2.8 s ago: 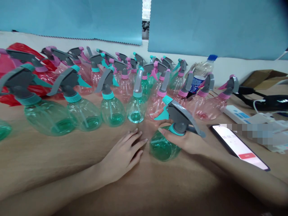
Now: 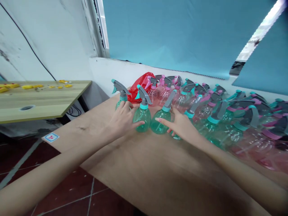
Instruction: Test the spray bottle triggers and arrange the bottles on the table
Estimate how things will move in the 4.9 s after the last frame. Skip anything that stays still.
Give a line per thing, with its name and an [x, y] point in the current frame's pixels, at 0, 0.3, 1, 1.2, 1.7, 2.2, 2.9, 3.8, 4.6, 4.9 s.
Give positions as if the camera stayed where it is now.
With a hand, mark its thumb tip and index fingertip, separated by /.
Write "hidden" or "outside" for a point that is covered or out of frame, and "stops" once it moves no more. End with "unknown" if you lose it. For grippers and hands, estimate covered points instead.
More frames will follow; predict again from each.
green spray bottle with grey and teal trigger: [142, 116] [143, 114] [144, 108] stops
green spray bottle with grey and teal trigger: [162, 118] [162, 118] [166, 133] [172, 144] [229, 162] [287, 184] outside hidden outside outside
left hand: [144, 122]/[140, 108] [143, 119]/[139, 106] [158, 137]/[153, 120] [179, 159]/[170, 129] [257, 197]/[233, 148] outside/[278, 165] [233, 182]/[225, 159] [232, 180]/[226, 160] stops
right hand: [158, 118]/[167, 106] [157, 118]/[165, 111] [165, 138]/[165, 123] [177, 154]/[173, 136] [256, 180]/[232, 144] outside outside/[285, 148] unknown

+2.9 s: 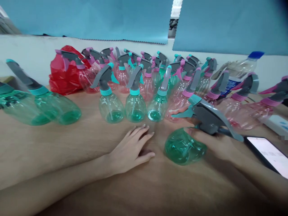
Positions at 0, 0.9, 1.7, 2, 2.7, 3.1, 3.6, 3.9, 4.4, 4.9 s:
green spray bottle with grey and teal trigger: [189, 139] hidden [192, 137] [192, 137] [192, 138] [192, 138] [193, 138] [194, 139] [196, 140] [192, 142]

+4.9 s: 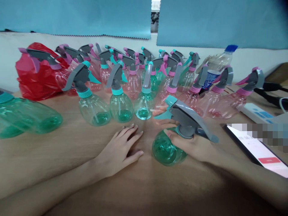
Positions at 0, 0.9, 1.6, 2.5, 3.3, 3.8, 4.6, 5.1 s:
right hand: [165, 131]/[155, 110] [162, 130]/[159, 125] [162, 130]/[159, 131] [166, 131]/[165, 138] [165, 132]/[159, 129] [164, 132]/[154, 126] [163, 131]/[154, 115] [163, 132]/[154, 117]

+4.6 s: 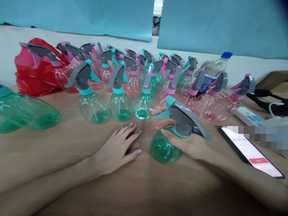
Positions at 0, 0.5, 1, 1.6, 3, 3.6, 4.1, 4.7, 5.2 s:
right hand: [162, 130]/[153, 115] [161, 131]/[153, 117] [165, 130]/[164, 135] [165, 131]/[159, 125] [161, 131]/[153, 120] [162, 130]/[153, 117] [165, 130]/[159, 124] [165, 130]/[153, 118] [155, 136]/[157, 121]

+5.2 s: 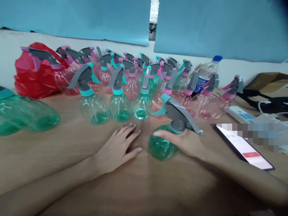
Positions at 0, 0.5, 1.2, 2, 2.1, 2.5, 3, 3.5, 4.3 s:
green spray bottle with grey and teal trigger: [167, 137] [169, 142] [94, 139] [61, 118] [62, 116] [62, 108] stops
green spray bottle with grey and teal trigger: [94, 105] [94, 105] [94, 105] [94, 105] [94, 105] [94, 105] [95, 110] [94, 118] [153, 146]
left hand: [141, 149]/[140, 132] [141, 149]/[140, 132] [79, 179]/[87, 158] [38, 183]/[51, 162] [43, 180]/[55, 159] [46, 172]/[61, 155] [54, 139]/[63, 133] [62, 135]/[66, 127] [157, 181]/[151, 134]
right hand: [154, 132]/[155, 118] [170, 150]/[175, 108] [81, 155]/[100, 135] [38, 120]/[61, 103] [41, 118]/[64, 100] [48, 126]/[63, 111] [81, 116]/[99, 97] [77, 123]/[97, 108] [143, 148]/[141, 117]

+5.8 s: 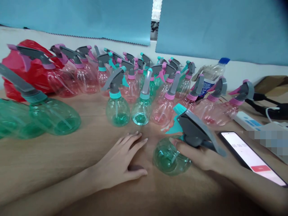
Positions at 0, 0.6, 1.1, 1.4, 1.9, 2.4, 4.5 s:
right hand: [173, 139]/[168, 131] [164, 136]/[153, 119] [170, 138]/[164, 143] [170, 139]/[165, 137] [170, 138]/[169, 142] [170, 138]/[165, 141] [169, 133]/[159, 121]

